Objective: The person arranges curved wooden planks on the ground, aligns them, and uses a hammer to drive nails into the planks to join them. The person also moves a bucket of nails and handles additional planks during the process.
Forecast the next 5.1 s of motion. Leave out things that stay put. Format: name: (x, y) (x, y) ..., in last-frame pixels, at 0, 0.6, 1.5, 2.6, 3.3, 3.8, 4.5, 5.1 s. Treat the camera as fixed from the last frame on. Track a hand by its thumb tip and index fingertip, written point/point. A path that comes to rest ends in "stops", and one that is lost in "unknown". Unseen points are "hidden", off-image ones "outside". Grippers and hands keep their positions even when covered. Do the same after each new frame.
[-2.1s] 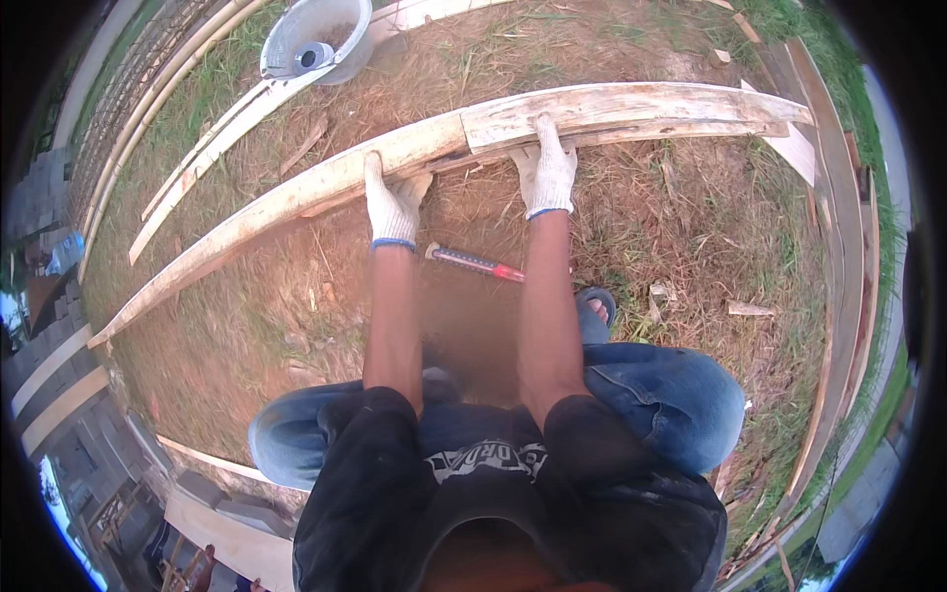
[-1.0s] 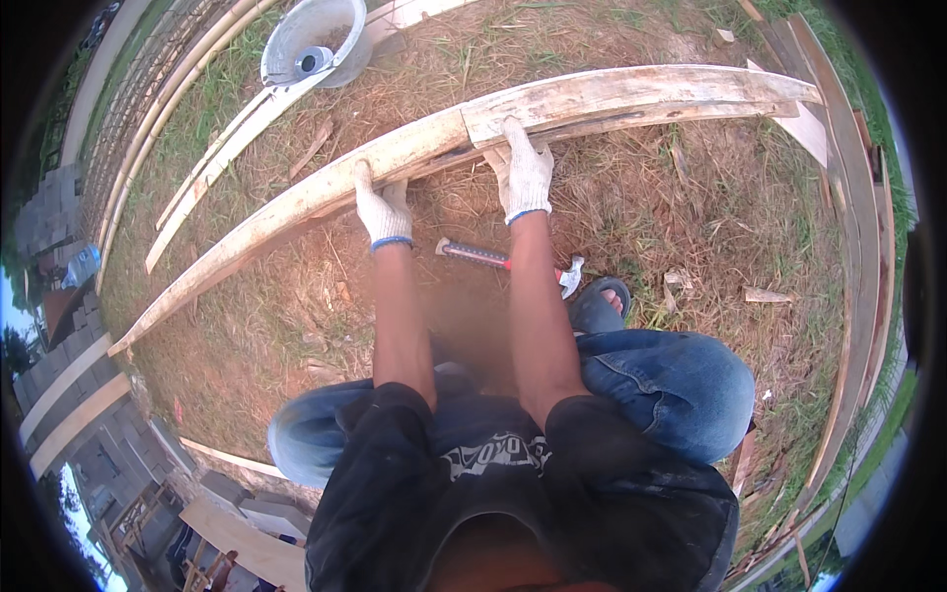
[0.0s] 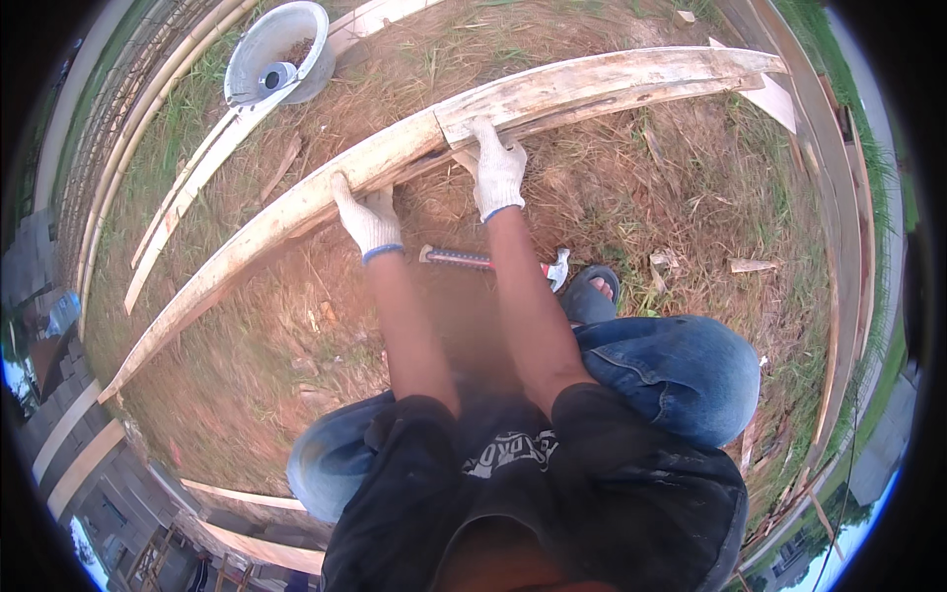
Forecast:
long joined wooden plank assembly: (394, 152) (397, 149) (401, 148) (387, 154) (377, 153) (376, 159) (380, 161) (364, 156)
left hand: (332, 176)/(342, 171) (337, 174)/(345, 173) (340, 173)/(346, 171) (282, 209)/(286, 199) (281, 208)/(286, 199) (285, 207)/(293, 198) (301, 203)/(293, 214) (298, 182)/(288, 209)
right hand: (473, 120)/(486, 122) (478, 119)/(492, 119) (486, 118)/(486, 120) (473, 123)/(477, 120) (469, 119)/(474, 120) (471, 120)/(476, 121) (494, 115)/(496, 114) (484, 91)/(493, 101)

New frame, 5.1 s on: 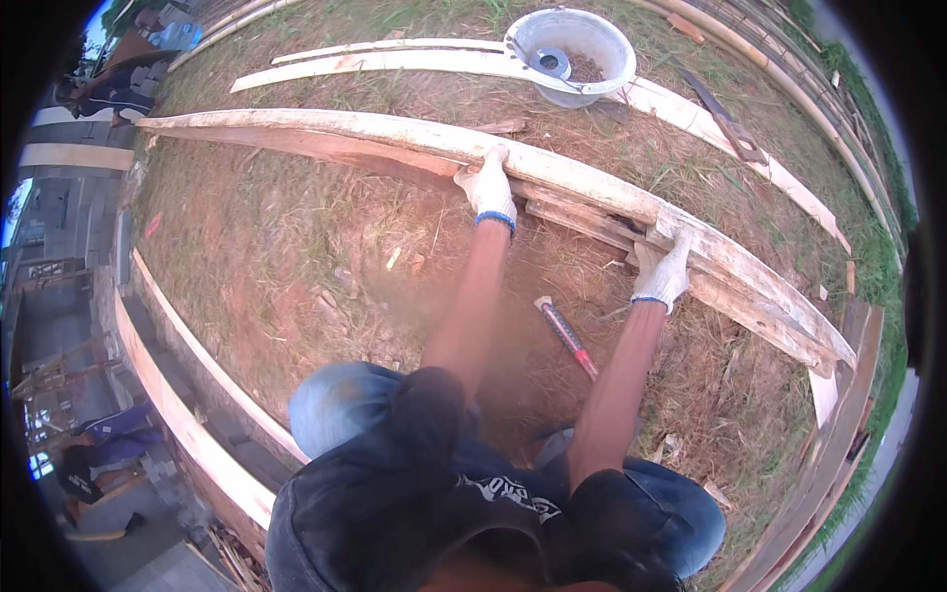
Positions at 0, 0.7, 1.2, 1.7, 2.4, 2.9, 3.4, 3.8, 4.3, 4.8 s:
left hand: (503, 149)/(464, 157) (520, 127)/(485, 147) (514, 130)/(483, 153) (533, 171)/(472, 149) (562, 216)/(537, 171) (502, 196)/(499, 157) (404, 91)/(411, 52) (479, 141)/(497, 110) (507, 155)/(510, 123) (507, 161)/(512, 131)
right hand: (679, 227)/(670, 237) (692, 194)/(681, 214) (688, 191)/(680, 207) (669, 177)/(659, 211) (688, 173)/(668, 183) (754, 186)/(721, 195) (628, 349)/(632, 334) (579, 380)/(594, 368) (578, 398)/(598, 388) (580, 448)/(605, 449)

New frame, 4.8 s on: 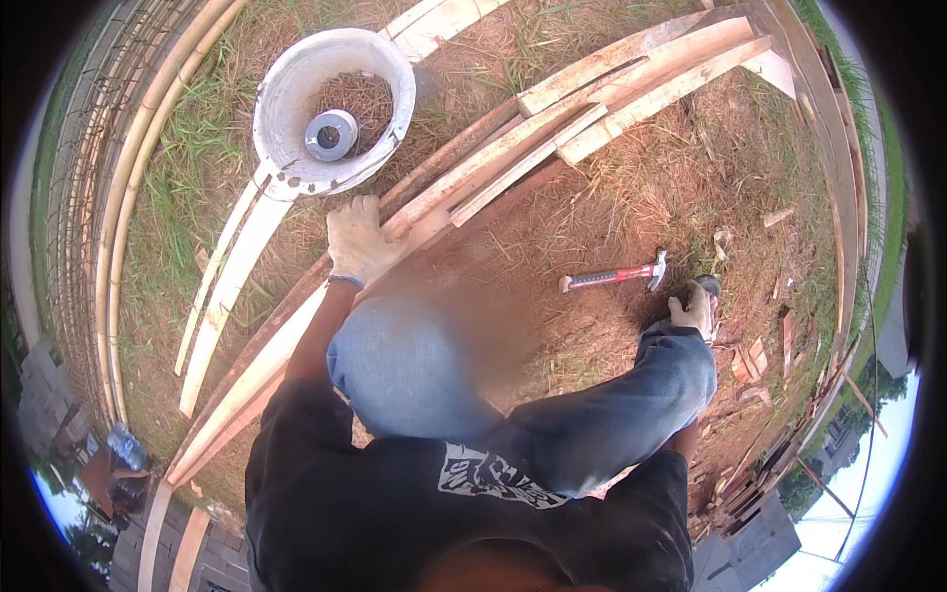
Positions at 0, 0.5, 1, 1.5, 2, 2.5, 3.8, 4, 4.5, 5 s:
left hand: (404, 233)/(374, 209) (402, 236)/(365, 213) (391, 238)/(357, 206) (399, 238)/(363, 188) (540, 117)/(520, 72) (541, 116)/(517, 79) (555, 109)/(534, 78) (516, 80)/(511, 56) (345, 102)/(352, 91) (336, 100)/(340, 93)
right hand: (674, 301)/(688, 281) (593, 357)/(610, 339) (591, 291)/(580, 302) (588, 293)/(579, 303) (589, 293)/(578, 299) (596, 291)/(584, 298) (603, 266)/(592, 283) (604, 265)/(593, 283) (594, 268)/(587, 285) (589, 271)/(581, 287)

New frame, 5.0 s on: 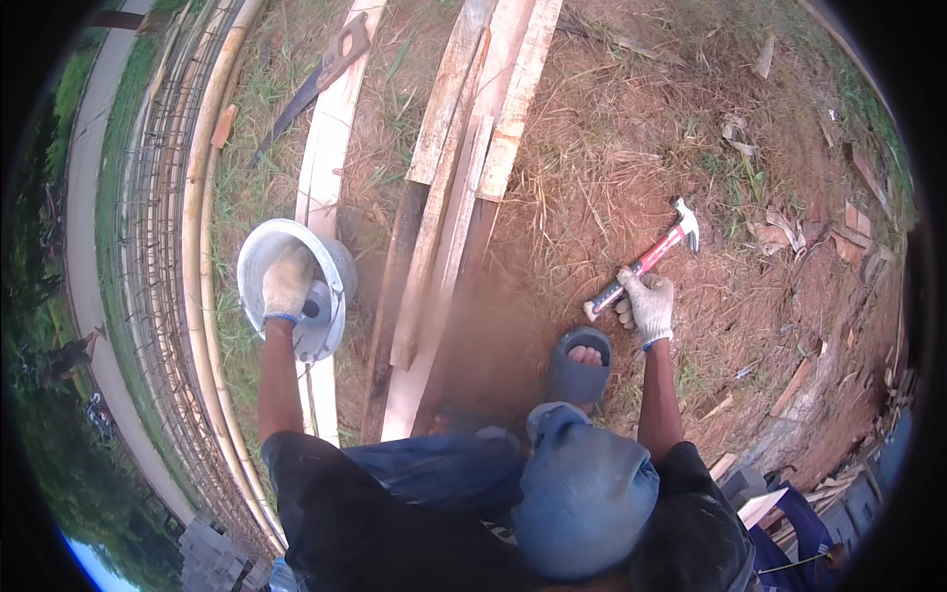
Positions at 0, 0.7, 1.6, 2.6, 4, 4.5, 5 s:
red-handled claw hammer: (645, 262) (647, 267) (683, 286) (661, 301) stops
gray bucket of nails: (297, 289) (297, 289) (297, 289) (297, 289) (294, 289) (297, 263) (698, 149)
left hand: (305, 267)/(305, 259) (292, 266)/(288, 256) (395, 316)/(386, 297) (270, 371)/(273, 372) (270, 313)/(232, 313) (246, 327)/(253, 311) (425, 256)/(386, 217)
right hand: (620, 270)/(623, 291) (629, 270)/(631, 291) (668, 303)/(677, 324) (480, 255)/(492, 219) (338, 287)/(360, 253) (352, 285)/(352, 269) (719, 210)/(705, 195)

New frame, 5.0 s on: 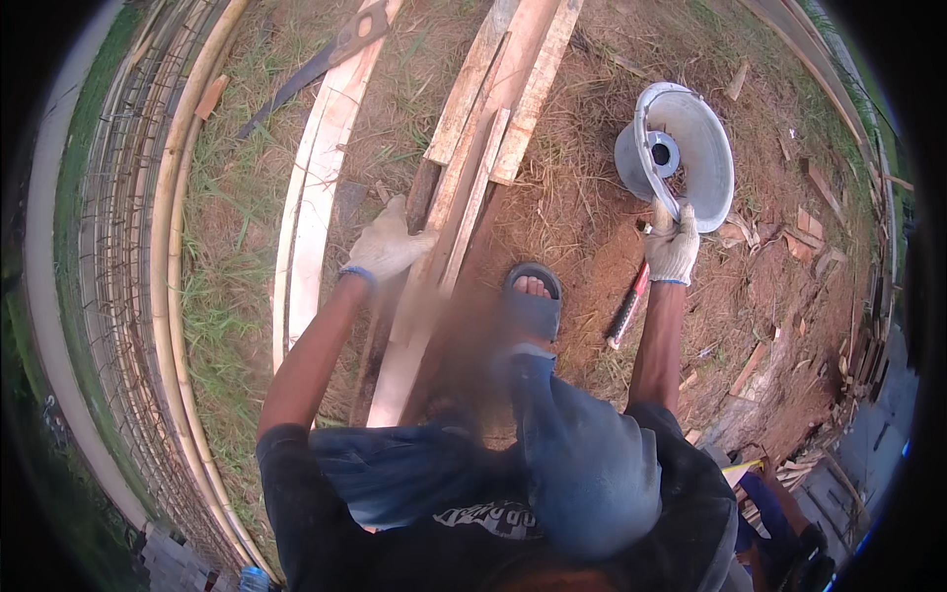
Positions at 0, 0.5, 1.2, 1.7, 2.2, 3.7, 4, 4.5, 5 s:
long joined wooden plank assembly: (436, 249) (436, 249) (436, 249) (436, 249) (436, 249) (435, 234) (439, 243) (440, 240) (405, 228)
left hand: (432, 235)/(388, 197) (445, 235)/(396, 204) (480, 109)/(444, 105) (492, 67)/(457, 52) (492, 59)/(451, 44) (509, 65)/(476, 24) (514, 61)/(484, 31) (512, 64)/(483, 34) (475, 55)/(449, 30)
right hand: (688, 207)/(676, 195) (603, 209)/(620, 189) (554, 179)/(572, 153) (535, 202)/(553, 177) (529, 194)/(548, 165) (460, 213)/(507, 212) (450, 272)/(485, 276) (446, 277)/(477, 280) (407, 259)/(449, 264)

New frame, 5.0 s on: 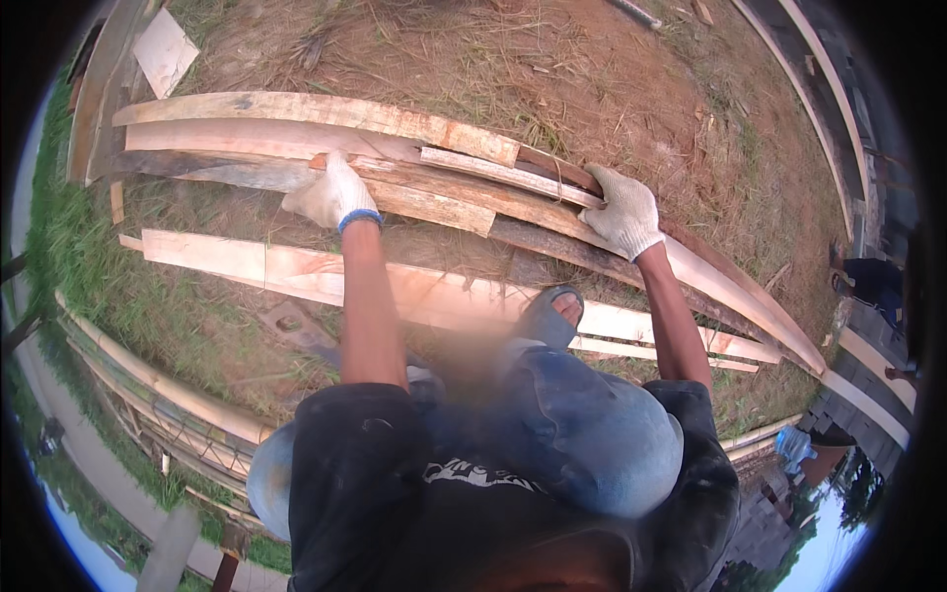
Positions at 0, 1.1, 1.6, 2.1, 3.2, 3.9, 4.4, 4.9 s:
long joined wooden plank assembly: (559, 215) (586, 224) (629, 205) (599, 176) (608, 165) (610, 160) (611, 181) (607, 191)
left hand: (345, 149)/(309, 185) (317, 158)/(274, 173) (310, 106)/(304, 102) (316, 104)/(327, 99) (349, 95)/(307, 120) (444, 65)/(417, 38) (423, 127)/(417, 58) (419, 137)/(418, 66)
right hand: (591, 214)/(594, 171) (554, 217)/(583, 195) (592, 226)/(637, 188) (580, 204)/(618, 162) (595, 188)/(638, 149) (593, 183)/(635, 144) (586, 210)/(631, 159) (584, 217)/(628, 169)

